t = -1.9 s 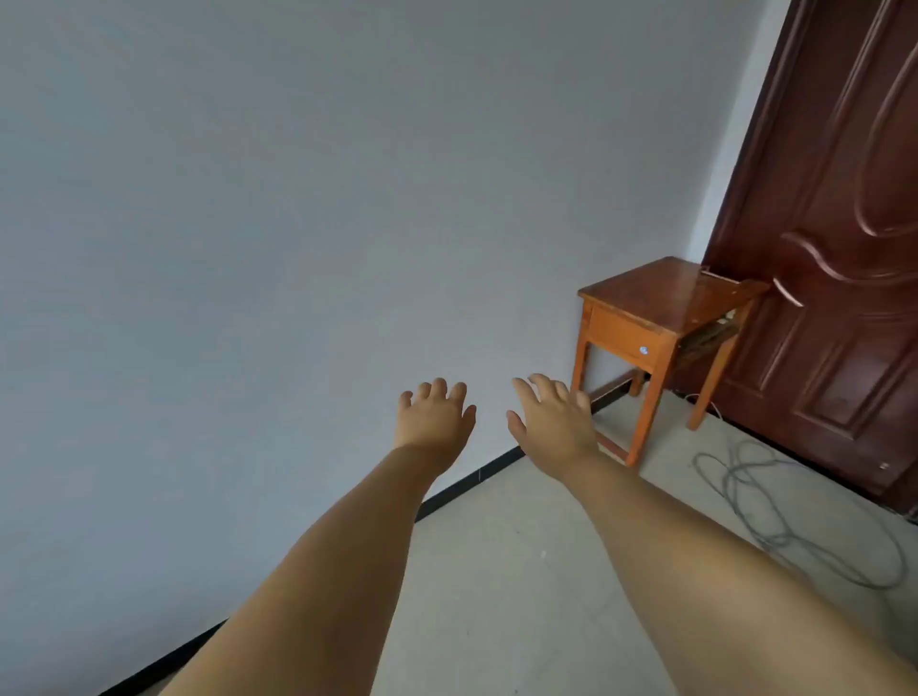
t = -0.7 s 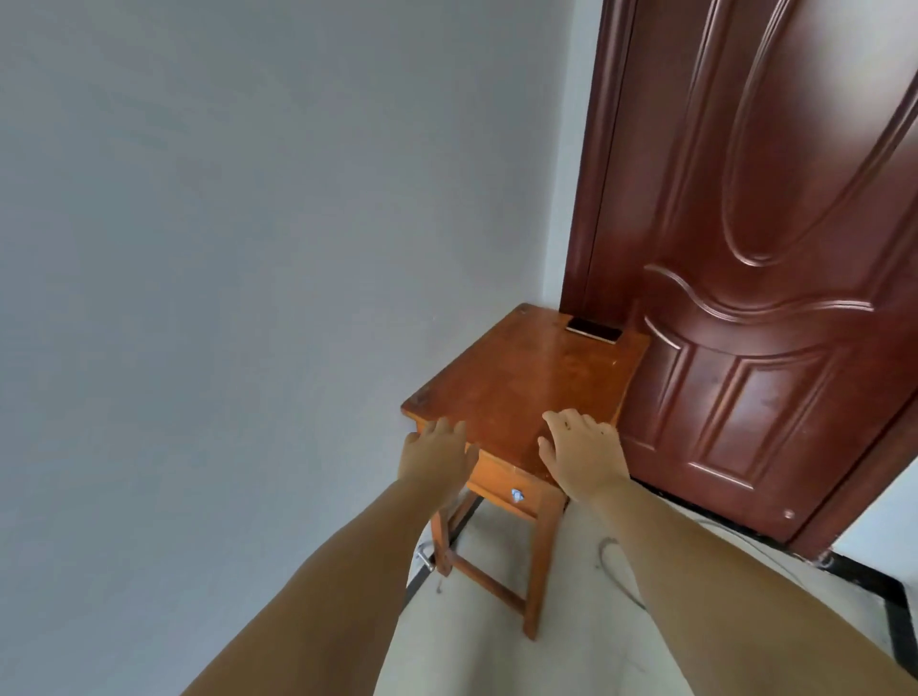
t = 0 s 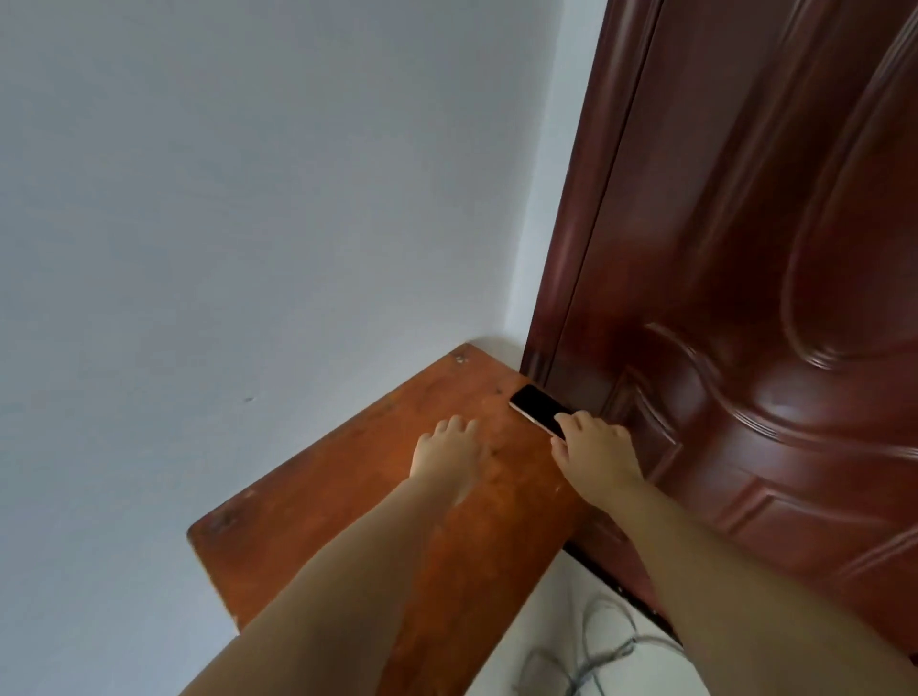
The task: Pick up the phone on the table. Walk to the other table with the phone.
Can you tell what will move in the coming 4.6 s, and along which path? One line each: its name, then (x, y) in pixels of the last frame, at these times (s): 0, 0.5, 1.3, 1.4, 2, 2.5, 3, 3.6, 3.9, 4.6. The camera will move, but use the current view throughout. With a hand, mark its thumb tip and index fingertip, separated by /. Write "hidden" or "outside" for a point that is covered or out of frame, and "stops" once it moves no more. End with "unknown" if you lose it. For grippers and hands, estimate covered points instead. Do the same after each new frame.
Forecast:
black smartphone: (542, 410) (542, 403) (540, 398) (538, 384) (473, 364) (177, 638) hidden hidden hidden hidden
left hand: (485, 445)/(477, 420) (507, 422)/(497, 409) (509, 438)/(496, 418) (509, 431)/(497, 416) (426, 409)/(413, 412) outside unknown
right hand: (554, 434)/(557, 416) (548, 402)/(555, 386) (535, 416)/(560, 391) (534, 403)/(558, 375) (477, 391)/(489, 345) (215, 676)/(205, 568) unknown

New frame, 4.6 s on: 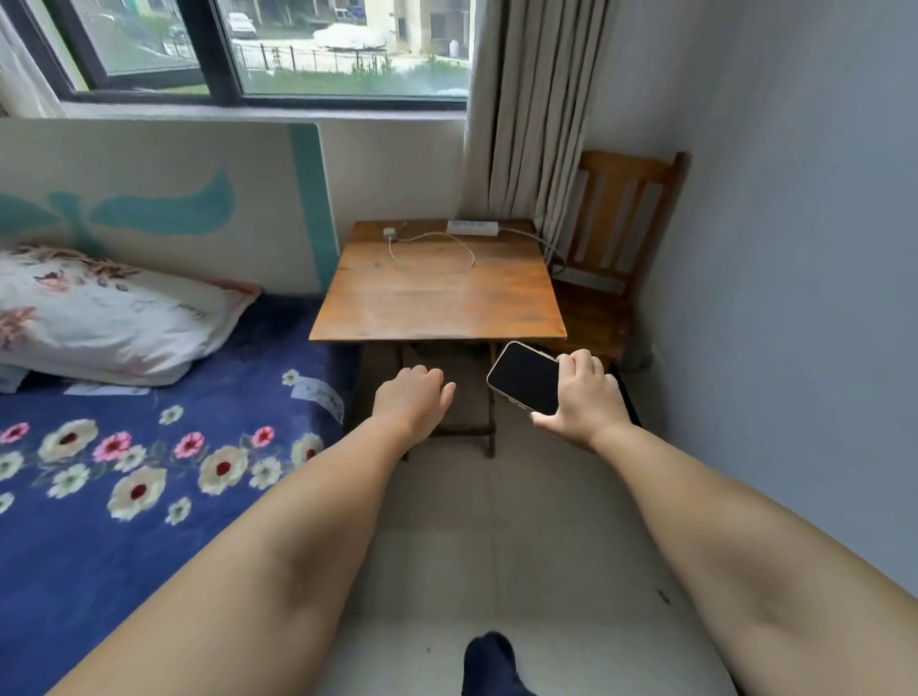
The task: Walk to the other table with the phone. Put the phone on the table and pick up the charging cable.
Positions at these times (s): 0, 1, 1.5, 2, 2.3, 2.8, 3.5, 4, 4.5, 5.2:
black smartphone: (534, 382) (483, 216) (493, 233) (494, 255) stops
white charger with cable: (427, 238) (427, 238) (427, 238) (427, 238) (427, 238) (427, 238) (393, 240) (440, 223) (465, 241) (457, 243)
left hand: (449, 381)/(433, 390) (432, 221)/(425, 223) (451, 238)/(446, 241) (454, 258)/(450, 253) (453, 260)/(449, 253) (426, 243)/(428, 243) (392, 241)/(393, 246) (419, 240)/(420, 242) (434, 247)/(434, 249) (424, 251)/(427, 252)
right hand: (530, 414)/(560, 371) (478, 232)/(500, 219) (488, 244)/(507, 238) (488, 266)/(509, 259) (487, 268)/(508, 262) (450, 223)/(450, 223) (385, 233)/(393, 231) (463, 191)/(460, 194) (470, 221)/(470, 215) (464, 223)/(464, 221)

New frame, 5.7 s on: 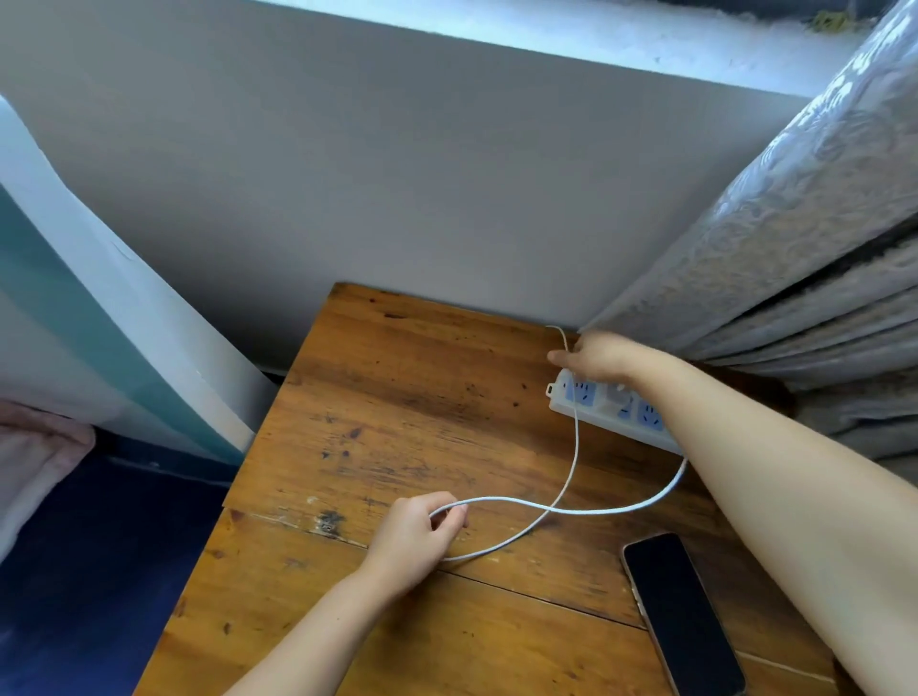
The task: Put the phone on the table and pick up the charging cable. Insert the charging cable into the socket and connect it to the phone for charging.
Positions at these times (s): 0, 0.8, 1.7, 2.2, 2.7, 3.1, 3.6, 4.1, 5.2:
black smartphone: (683, 617) (683, 617) (674, 594) (684, 686) (526, 589) (484, 522) (473, 513) (475, 492) (497, 520)
white charger with cable: (559, 495) (669, 432) (692, 460) (653, 461) (610, 455) (649, 480) (641, 484) (631, 487) (637, 492)
left hand: (462, 504)/(466, 531) (497, 621)/(534, 586) (714, 614)/(617, 573) outside/(637, 597) (530, 550)/(539, 539) (477, 477)/(509, 455) (408, 454)/(489, 452) (405, 428)/(502, 436) (422, 433)/(472, 431)
right hand: (555, 352)/(575, 373) (911, 326)/(903, 278) (864, 453)/(914, 448) (794, 412)/(751, 404) (666, 504)/(623, 486) (588, 600)/(566, 636) (537, 607)/(512, 640) (521, 597)/(492, 628) (558, 590)/(524, 548)

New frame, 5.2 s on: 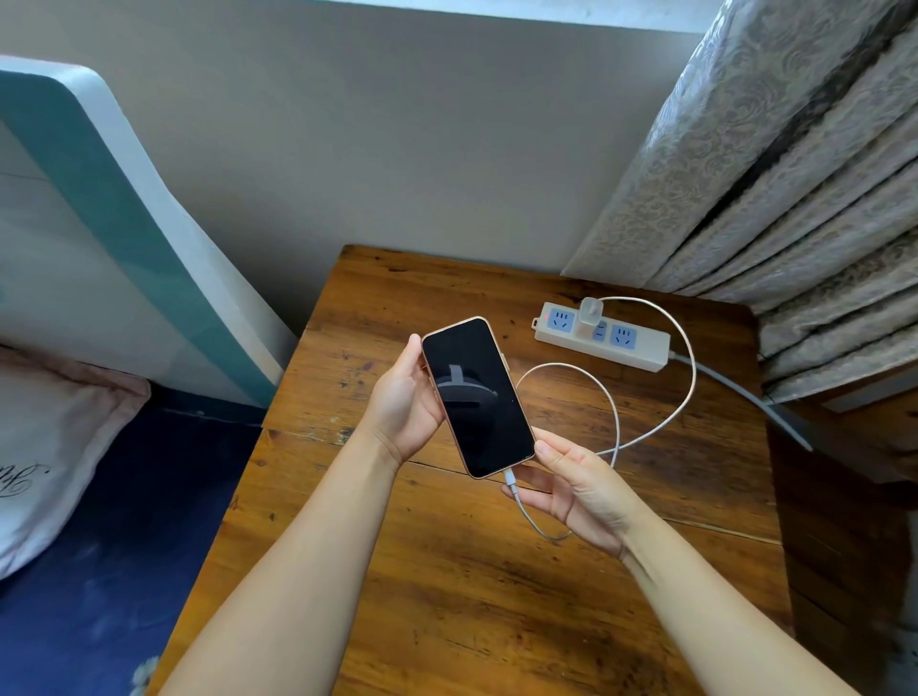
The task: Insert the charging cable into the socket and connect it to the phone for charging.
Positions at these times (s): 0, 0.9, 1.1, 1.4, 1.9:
black smartphone: (478, 397) (437, 411) (422, 412) stops
left hand: (418, 340)/(459, 339) (394, 369)/(403, 366) (383, 372)/(383, 372) (369, 360)/(380, 369) (364, 347)/(379, 369)
right hand: (526, 445)/(502, 423) (484, 443)/(470, 429) (466, 438)/(451, 430) (464, 433)/(456, 428) (468, 432)/(459, 421)

